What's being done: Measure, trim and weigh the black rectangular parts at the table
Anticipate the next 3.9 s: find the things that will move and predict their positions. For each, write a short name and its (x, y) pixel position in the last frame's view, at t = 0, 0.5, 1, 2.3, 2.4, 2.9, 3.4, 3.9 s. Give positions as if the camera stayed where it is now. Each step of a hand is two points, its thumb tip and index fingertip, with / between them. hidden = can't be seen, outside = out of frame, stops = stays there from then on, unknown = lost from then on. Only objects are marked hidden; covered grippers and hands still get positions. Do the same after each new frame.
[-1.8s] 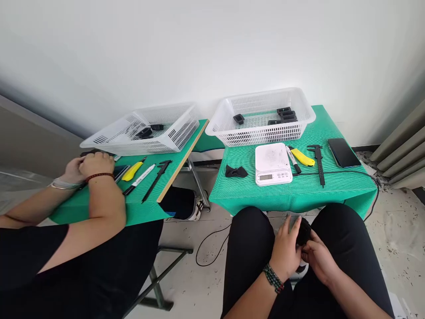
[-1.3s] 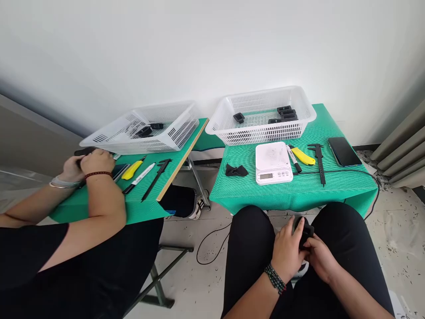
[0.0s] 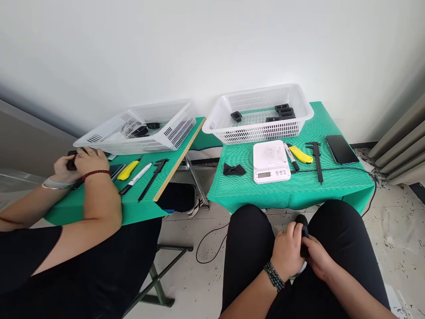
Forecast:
left hand: (300, 254)/(302, 226) (300, 257)/(301, 227) (298, 251)/(300, 222) (297, 251)/(301, 223) (297, 251)/(302, 224) (295, 249)/(302, 223) (289, 245)/(295, 220) (298, 258)/(303, 222)

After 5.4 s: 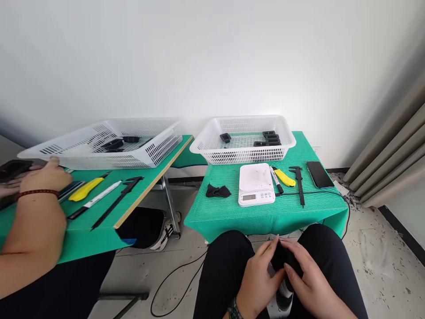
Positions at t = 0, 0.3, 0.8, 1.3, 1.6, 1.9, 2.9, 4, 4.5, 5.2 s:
black rectangular plastic part: (280, 257) (268, 197) (258, 135) (256, 136) (257, 132) (256, 131) (257, 135) (254, 139) stops
left hand: (280, 267)/(282, 235) (266, 204)/(267, 184) (259, 143)/(256, 132) (257, 143)/(251, 132) (258, 140)/(255, 129) (259, 139)/(256, 130) (259, 141)/(257, 140) (225, 144)/(223, 144) (232, 150)/(231, 148) (230, 137)/(233, 134)
right hand: (286, 265)/(278, 243) (276, 216)/(267, 195) (263, 143)/(264, 136) (262, 144)/(265, 151) (262, 142)/(265, 150) (261, 142)/(265, 150) (260, 142)/(264, 150) (262, 144)/(266, 152) stops

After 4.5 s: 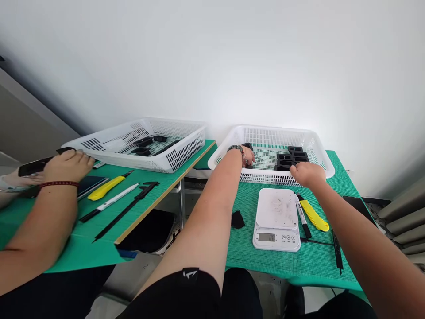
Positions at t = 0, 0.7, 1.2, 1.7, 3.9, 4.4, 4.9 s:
black rectangular plastic part: (248, 146) hidden hidden hidden hidden (257, 151) (256, 135)
black rectangular plastic part: (248, 166) (250, 158) (251, 151) (252, 150) (253, 165) stops
left hand: (255, 165)/(255, 161) (256, 150)/(259, 146) (255, 143)/(256, 138) (255, 141)/(255, 136) unknown

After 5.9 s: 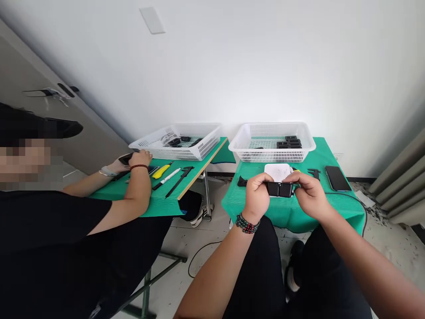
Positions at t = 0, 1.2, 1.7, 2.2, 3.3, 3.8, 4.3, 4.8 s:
black rectangular plastic part: (280, 189) (275, 185) (275, 189) (275, 191) (281, 187) (280, 191) (280, 181) (278, 177)
left hand: (266, 188)/(271, 190) (266, 183)/(270, 187) (265, 187)/(269, 189) (268, 188)/(269, 192) (271, 188)/(276, 186) (273, 188)/(273, 191) (274, 184)/(274, 181) (273, 178)/(275, 176)
right hand: (298, 193)/(284, 184) (288, 188)/(286, 187) (284, 191)/(281, 187) (283, 190)/(282, 188) (288, 187)/(288, 184) (289, 191)/(287, 189) (287, 187)/(287, 182) (288, 181)/(286, 178)

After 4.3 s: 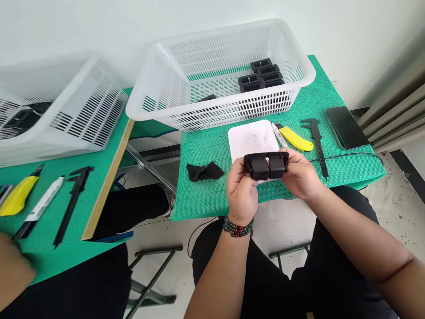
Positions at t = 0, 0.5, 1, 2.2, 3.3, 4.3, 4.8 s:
black rectangular plastic part: (267, 166) (263, 162) (260, 162) (259, 164) (250, 160) (241, 164) (237, 156)
yellow utility knife: (295, 139) (295, 139) (295, 139) (295, 139) (293, 137) (290, 185) (293, 179)
left hand: (256, 175)/(256, 170) (252, 172)/(255, 161) (243, 167)/(256, 161) (241, 169)/(251, 164) (255, 171)/(251, 171) (241, 176)/(242, 173) (247, 175)/(239, 171)
right hand: (282, 174)/(280, 166) (284, 166)/(278, 161) (278, 163)/(272, 160) (278, 158)/(266, 159) (296, 147)/(294, 134) (287, 184)/(266, 173) (293, 178)/(272, 167)

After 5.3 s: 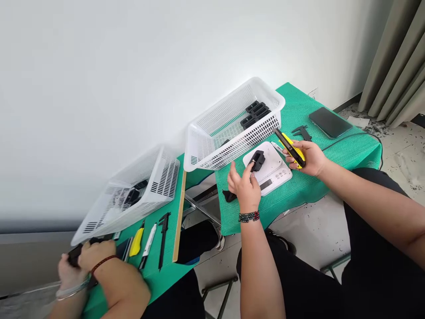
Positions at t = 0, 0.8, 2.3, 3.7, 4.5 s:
yellow utility knife: (292, 149) (300, 144) (284, 166) (283, 166) (281, 172)
left hand: (259, 172)/(254, 172) (237, 177)/(235, 173) (254, 171)/(247, 158) (258, 173)/(257, 165) (259, 174)/(258, 166)
right hand: (292, 147)/(287, 143) (297, 142)/(299, 140) (283, 169)/(283, 169) (287, 170)/(280, 160) (287, 176)/(282, 172)

